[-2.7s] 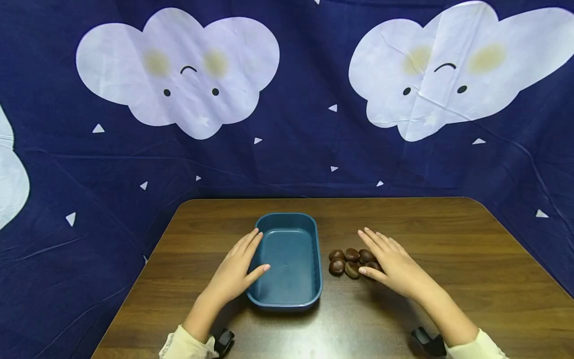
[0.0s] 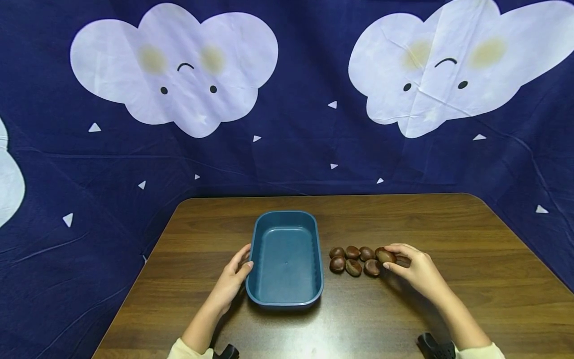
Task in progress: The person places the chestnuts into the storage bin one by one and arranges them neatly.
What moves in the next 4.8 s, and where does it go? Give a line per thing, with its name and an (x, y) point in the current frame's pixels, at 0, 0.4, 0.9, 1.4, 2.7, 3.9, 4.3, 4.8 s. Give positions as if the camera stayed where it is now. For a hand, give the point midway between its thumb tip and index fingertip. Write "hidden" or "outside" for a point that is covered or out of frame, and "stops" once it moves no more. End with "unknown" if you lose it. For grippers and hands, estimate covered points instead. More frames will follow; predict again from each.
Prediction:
brown chestnut: (386, 256) (367, 244) (327, 241) (291, 256) (272, 284) stops
right hand: (386, 257) (368, 244) (325, 241) (289, 258) (271, 287) (268, 262) (291, 246) (333, 248)

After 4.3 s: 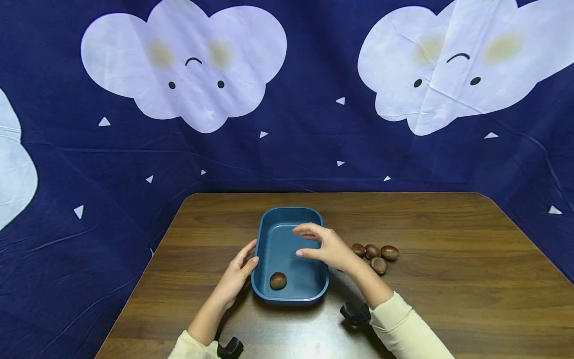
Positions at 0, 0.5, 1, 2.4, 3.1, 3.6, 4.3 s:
brown chestnut: (378, 265) (378, 265) (378, 265) (378, 263) (357, 245) (322, 238) (282, 246)
right hand: (297, 243) (339, 245) (367, 251) (376, 263) (355, 243) (319, 238) (279, 245)

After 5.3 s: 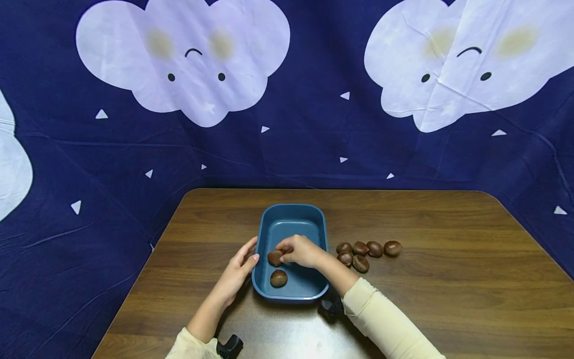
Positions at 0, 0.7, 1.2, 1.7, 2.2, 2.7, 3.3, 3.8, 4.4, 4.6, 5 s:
brown chestnut: (361, 263) (361, 263) (361, 263) (361, 263) (361, 263) (361, 263) (358, 262) (360, 262) (363, 259) (362, 256) (353, 246)
right hand: (278, 256) (277, 251) (279, 234) (301, 231) (334, 236) (355, 245) (357, 258) (357, 262) (359, 258) (359, 255) (350, 246)

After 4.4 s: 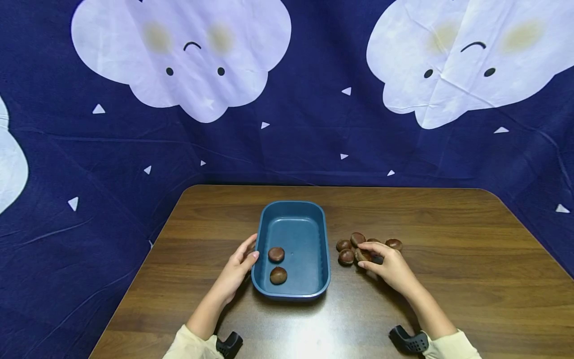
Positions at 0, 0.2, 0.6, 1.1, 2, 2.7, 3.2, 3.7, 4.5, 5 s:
brown chestnut: (363, 256) (362, 253) (354, 244) (331, 232) (292, 229) (282, 233) (279, 240) stops
right hand: (360, 255) (360, 252) (350, 244) (327, 232) (287, 229) (278, 235) (274, 242) (275, 245) (278, 239) (282, 230)

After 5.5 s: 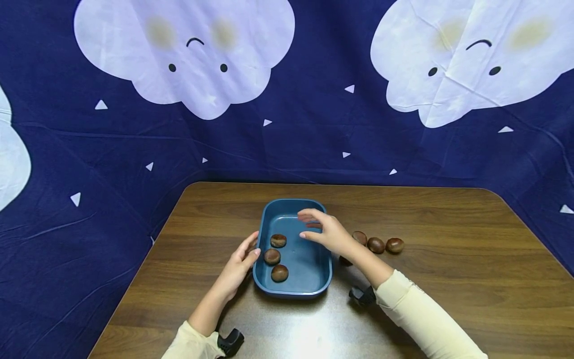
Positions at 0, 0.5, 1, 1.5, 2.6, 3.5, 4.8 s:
brown chestnut: (345, 261) (345, 261) (345, 261) (347, 258) (348, 249) (327, 224) (290, 218)
right hand: (300, 225) (329, 232) (343, 243) (345, 254) (347, 249) (326, 224) (287, 217)

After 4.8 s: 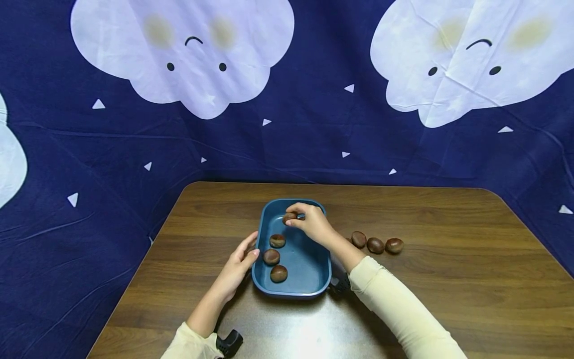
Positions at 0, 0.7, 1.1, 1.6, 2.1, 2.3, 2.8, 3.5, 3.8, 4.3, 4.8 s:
brown chestnut: (290, 218) (287, 222) (286, 225) (282, 228) stops
right hand: (287, 217) (284, 220) (284, 222) (287, 226) (285, 220) (285, 216) (290, 207) (322, 206) (343, 209) (373, 221) (390, 232)

